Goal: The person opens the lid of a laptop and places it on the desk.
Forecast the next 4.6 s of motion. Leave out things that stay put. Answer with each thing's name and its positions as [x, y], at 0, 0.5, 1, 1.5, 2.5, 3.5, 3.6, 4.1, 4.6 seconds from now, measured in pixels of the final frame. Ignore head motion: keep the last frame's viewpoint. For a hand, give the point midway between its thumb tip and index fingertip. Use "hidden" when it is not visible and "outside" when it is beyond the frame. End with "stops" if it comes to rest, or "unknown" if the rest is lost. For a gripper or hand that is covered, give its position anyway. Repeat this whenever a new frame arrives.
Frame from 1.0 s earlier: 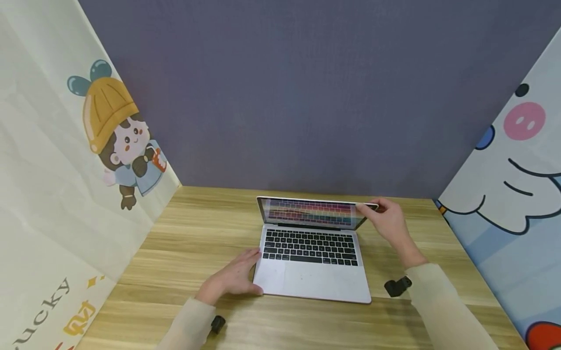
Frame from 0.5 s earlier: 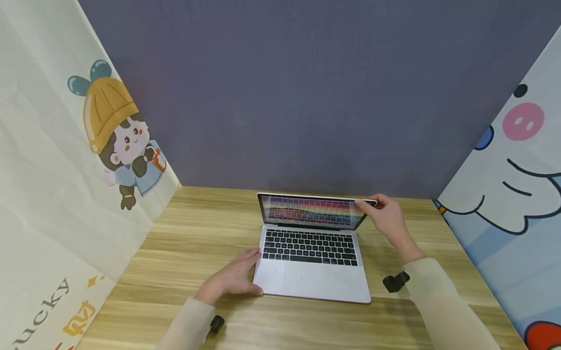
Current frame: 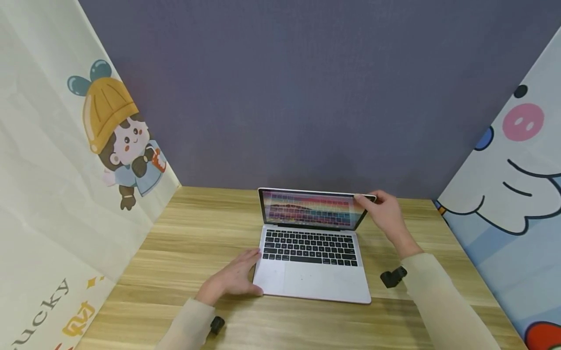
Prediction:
right hand: [364, 200] [363, 197] [364, 195] [365, 193] [364, 189] [363, 183] [362, 183] [364, 179] [363, 178]

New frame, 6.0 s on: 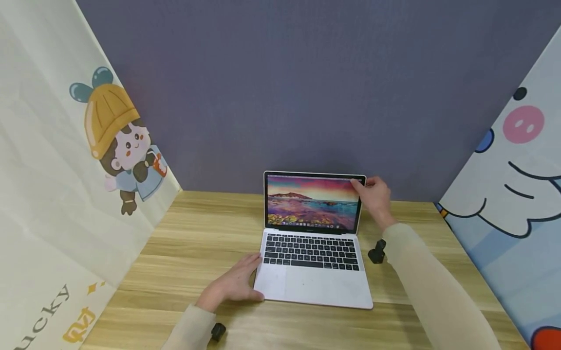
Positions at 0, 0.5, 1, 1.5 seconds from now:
right hand: [364, 182] [365, 184] [375, 190] unknown

